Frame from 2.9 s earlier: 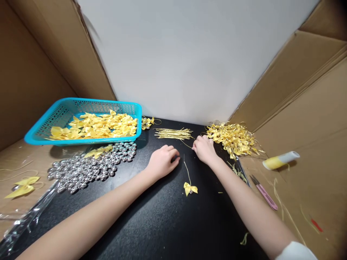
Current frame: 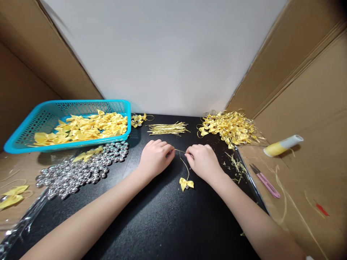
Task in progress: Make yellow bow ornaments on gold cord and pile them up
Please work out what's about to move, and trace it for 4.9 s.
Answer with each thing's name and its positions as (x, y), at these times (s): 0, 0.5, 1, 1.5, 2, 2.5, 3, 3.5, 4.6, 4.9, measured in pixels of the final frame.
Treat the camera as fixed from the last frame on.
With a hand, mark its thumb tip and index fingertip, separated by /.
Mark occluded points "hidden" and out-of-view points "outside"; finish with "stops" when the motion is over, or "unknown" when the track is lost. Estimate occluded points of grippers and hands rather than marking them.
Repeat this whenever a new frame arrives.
gold cord piece: (181, 151) (181, 148) (180, 147) (181, 149) (181, 150) (180, 153) (182, 160) (182, 161) (183, 161) (189, 153)
left hand: (173, 149)/(171, 152) (177, 149)/(177, 151) (177, 148)/(175, 148) (177, 149)/(176, 150) (178, 151)/(176, 152) (177, 152)/(176, 154) (176, 154)/(176, 155) (179, 154)/(179, 156) (180, 155)/(179, 159) (185, 179)/(183, 174)
right hand: (187, 153)/(187, 157) (183, 152)/(182, 155) (185, 149)/(188, 150) (185, 149)/(189, 151) (184, 151)/(187, 152) (182, 152)/(183, 149) (182, 151)/(181, 154) (182, 152)/(180, 156) (184, 154)/(182, 157) (191, 150)/(190, 154)

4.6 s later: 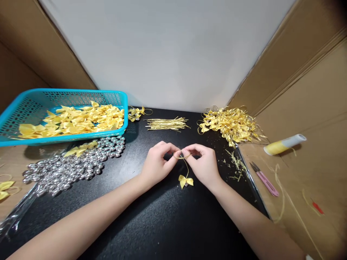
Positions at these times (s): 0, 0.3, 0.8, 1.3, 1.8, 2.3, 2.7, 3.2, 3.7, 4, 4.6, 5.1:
yellow ribbon bow with silver bell and cord: (186, 181) (187, 181) (188, 181) (191, 173) (190, 173) (190, 173) (191, 172) (191, 172) (189, 174) (188, 175) (186, 168) (189, 176)
gold cord piece: (183, 158) (190, 150) (192, 192) (194, 189) (193, 186) (193, 187) (194, 187) (192, 186) (190, 171) (187, 172) (189, 156) hidden
left hand: (180, 152)/(179, 156) (184, 176)/(182, 171) (187, 181)/(183, 181) (188, 176)/(188, 178) (193, 181)/(190, 180) (192, 180)/(191, 181) (191, 179)/(190, 181) (191, 177)/(188, 179) (190, 178)/(183, 179) (190, 180)/(182, 180) (190, 169)/(187, 162) (192, 177)/(195, 171)
right hand: (184, 151)/(182, 154) (192, 147)/(191, 151) (195, 179)/(193, 184) (197, 178)/(193, 179) (195, 177)/(192, 180) (196, 177)/(193, 180) (196, 177)/(193, 180) (196, 176)/(196, 179) (193, 174)/(192, 169) (190, 173)/(188, 179) (215, 178)/(213, 183) (204, 181)/(204, 187)

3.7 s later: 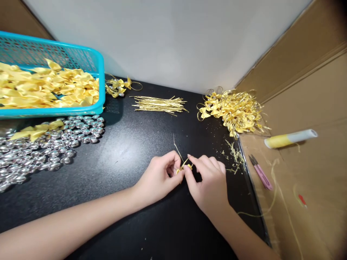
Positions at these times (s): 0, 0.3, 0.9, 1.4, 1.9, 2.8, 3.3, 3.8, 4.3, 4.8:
yellow ribbon bow with silver bell and cord: (184, 169) (182, 170) (182, 165) (184, 174) (185, 169) (183, 162) (188, 173) (186, 162) stops
gold cord piece: (184, 163) (181, 164) (185, 147) hidden hidden hidden hidden hidden hidden hidden
left hand: (184, 171)/(176, 173) (184, 173)/(175, 174) (185, 163)/(182, 154) (186, 172)/(191, 164) (186, 168)/(190, 166) (186, 164)/(184, 167) (190, 178)/(187, 178) (188, 167)/(182, 164) (186, 164)/(180, 159) (187, 165)/(182, 161)
right hand: (188, 166)/(187, 160) (185, 165)/(181, 171) (217, 179)/(214, 185) (203, 182)/(201, 187) (194, 170)/(192, 174) (213, 177)/(209, 183) (197, 153)/(196, 155) (201, 155)/(197, 154) (198, 166)/(190, 166) (197, 165)/(190, 167)

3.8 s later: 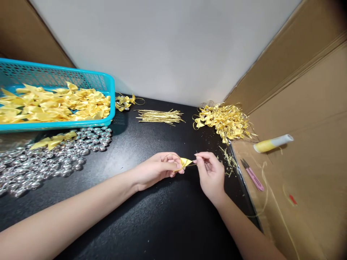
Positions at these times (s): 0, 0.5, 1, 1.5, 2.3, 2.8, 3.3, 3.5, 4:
right hand: (198, 159)/(194, 158) (195, 168)/(188, 168) (194, 167)/(188, 169) (192, 168)/(187, 172) stops

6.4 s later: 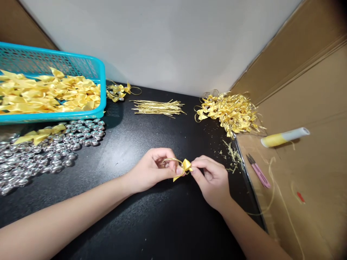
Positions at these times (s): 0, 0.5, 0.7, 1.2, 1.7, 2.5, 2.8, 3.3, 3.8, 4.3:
yellow ribbon bow with silver bell and cord: (185, 168) (186, 171) (186, 172) (186, 173) (187, 173) (186, 173) (185, 175) (185, 174) (183, 171) (184, 168)
left hand: (186, 172)/(171, 173) (185, 174)/(174, 168) (186, 175)/(177, 167) (187, 177)/(178, 171) (187, 176)/(178, 171) (187, 177)/(178, 172) (187, 179)/(179, 172) (187, 179)/(179, 171) (185, 175)/(177, 169) (184, 172)/(177, 167)
right hand: (192, 167)/(188, 173) (195, 170)/(190, 179) (196, 170)/(190, 181) (195, 171)/(189, 182) (197, 172)/(191, 182) (197, 172)/(191, 181) (195, 174)/(192, 185) (194, 172)/(189, 183) (190, 170)/(186, 177) (192, 168)/(187, 176)

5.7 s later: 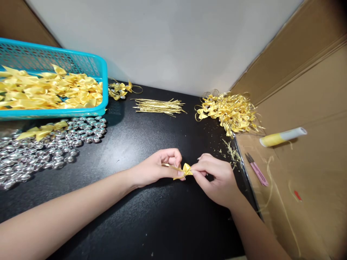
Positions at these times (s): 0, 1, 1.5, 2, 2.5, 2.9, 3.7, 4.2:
yellow ribbon bow with silver bell and cord: (186, 170) (184, 167) (182, 164) (182, 163) (183, 162) (183, 157) (180, 165) (182, 157)
gold cord piece: (170, 166) hidden hidden (176, 156) (175, 156) (173, 155) (178, 157) (172, 156)
left hand: (187, 175)/(177, 168) (186, 171)/(174, 163) (185, 169)/(172, 161) (185, 167)/(174, 159) (186, 167)/(172, 159) (187, 161)/(172, 155) (183, 163)/(171, 161) (182, 161)/(171, 158)
right hand: (196, 168)/(191, 178) (191, 166)/(187, 173) (189, 165)/(183, 170) (188, 163)/(183, 167) (187, 161)/(183, 164) (190, 161)/(184, 161) (187, 161)/(182, 163) (192, 159)/(192, 161)

